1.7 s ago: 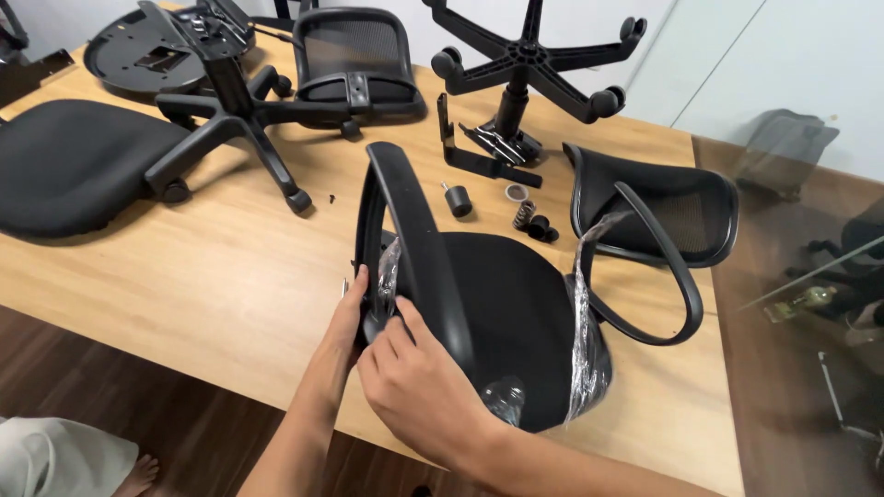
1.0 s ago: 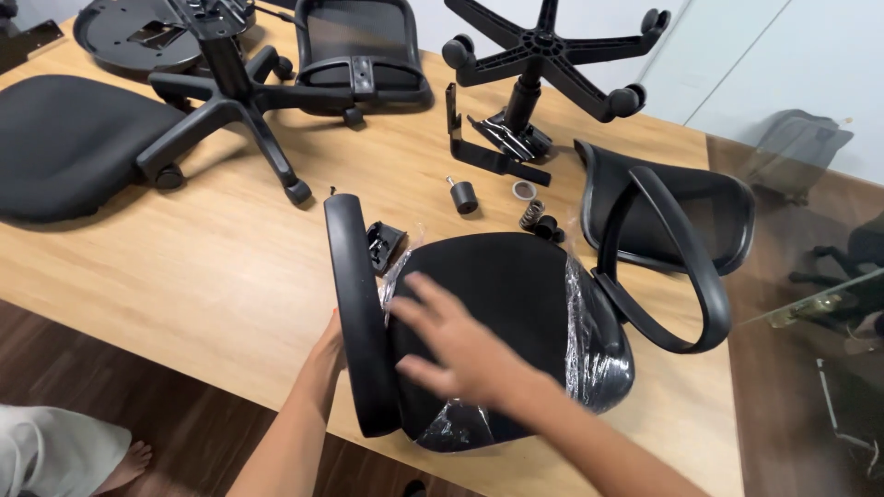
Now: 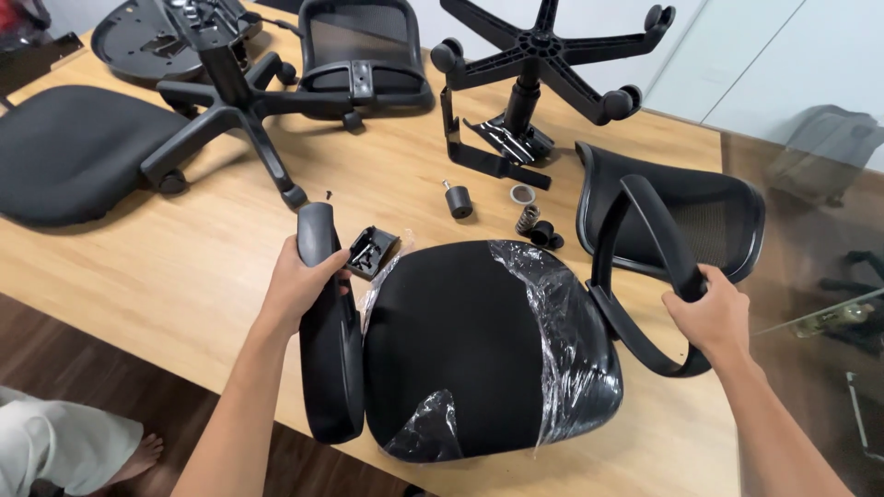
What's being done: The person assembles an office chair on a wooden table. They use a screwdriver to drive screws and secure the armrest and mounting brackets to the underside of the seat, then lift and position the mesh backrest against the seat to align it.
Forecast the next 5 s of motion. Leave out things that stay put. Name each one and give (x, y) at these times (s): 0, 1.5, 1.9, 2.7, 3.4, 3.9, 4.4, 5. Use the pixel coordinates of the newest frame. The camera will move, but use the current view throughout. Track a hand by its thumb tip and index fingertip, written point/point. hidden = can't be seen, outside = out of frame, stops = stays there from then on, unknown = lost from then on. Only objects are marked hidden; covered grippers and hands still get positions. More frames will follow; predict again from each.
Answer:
black chair seat with armrests: (481, 348) (590, 383) (607, 381) (625, 375) (616, 364) stops
black mesh backrest: (670, 218) (670, 218) (670, 218) (670, 218) (670, 218) (670, 218) (670, 218) (656, 201)
left hand: (344, 251)/(323, 239) (503, 232)/(484, 210) (485, 251)/(485, 242) (506, 235)/(512, 226) (420, 214)/(410, 198) (392, 255)/(390, 229) (514, 200)/(515, 203) (576, 194)/(576, 192)
right hand: (667, 292)/(695, 268) (819, 368)/(864, 342) (529, 290)/(533, 264) (518, 265)/(518, 232) (468, 176)/(471, 172) (465, 174)/(467, 175) (592, 221)/(594, 221) (592, 244)/(587, 254)

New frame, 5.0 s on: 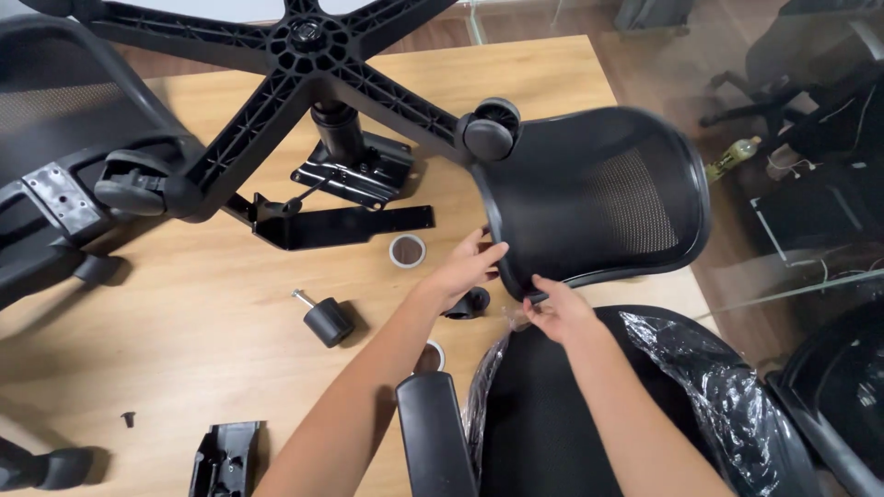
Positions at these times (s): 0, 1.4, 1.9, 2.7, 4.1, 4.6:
black chair seat with armrests: (608, 414) (608, 414) (608, 414) (608, 414) (608, 414) (614, 456)
black mesh backrest: (597, 197) (596, 356) outside outside outside outside
left hand: (505, 245)/(497, 226) (405, 289)/(441, 314) outside outside outside/(233, 489) (416, 487)/(457, 477)
right hand: (537, 275)/(534, 282) (620, 334)/(599, 307) (688, 484)/(642, 430) outside outside outside

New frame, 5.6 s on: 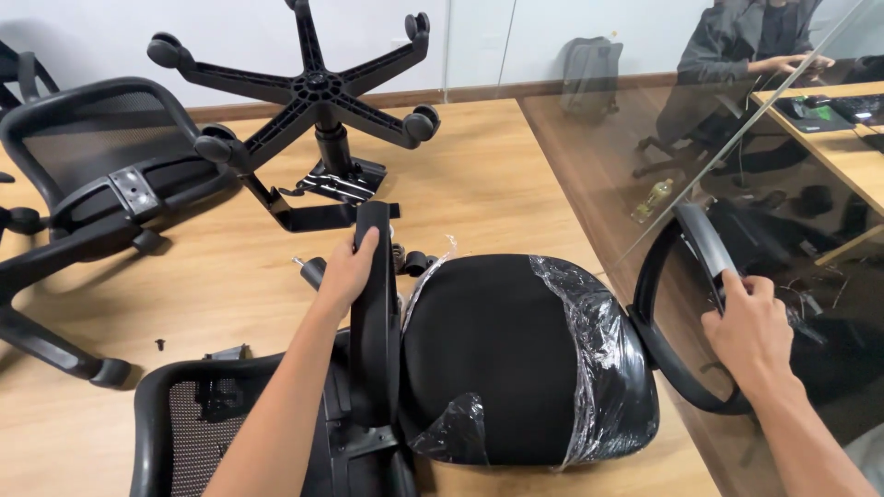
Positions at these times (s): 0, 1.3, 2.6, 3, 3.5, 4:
black chair seat with armrests: (522, 359) (516, 385) (497, 320) (492, 294) (489, 269) (478, 261)
left hand: (372, 230)/(381, 242) (350, 286)/(342, 264) (364, 316)/(351, 292) (378, 309)/(359, 282) (388, 309)/(373, 287) (380, 313)/(364, 284)
right hand: (712, 316)/(729, 271) (756, 291)/(779, 255) (683, 252)/(702, 205) (681, 237)/(700, 195) (667, 240)/(688, 197) (631, 200)/(648, 193)

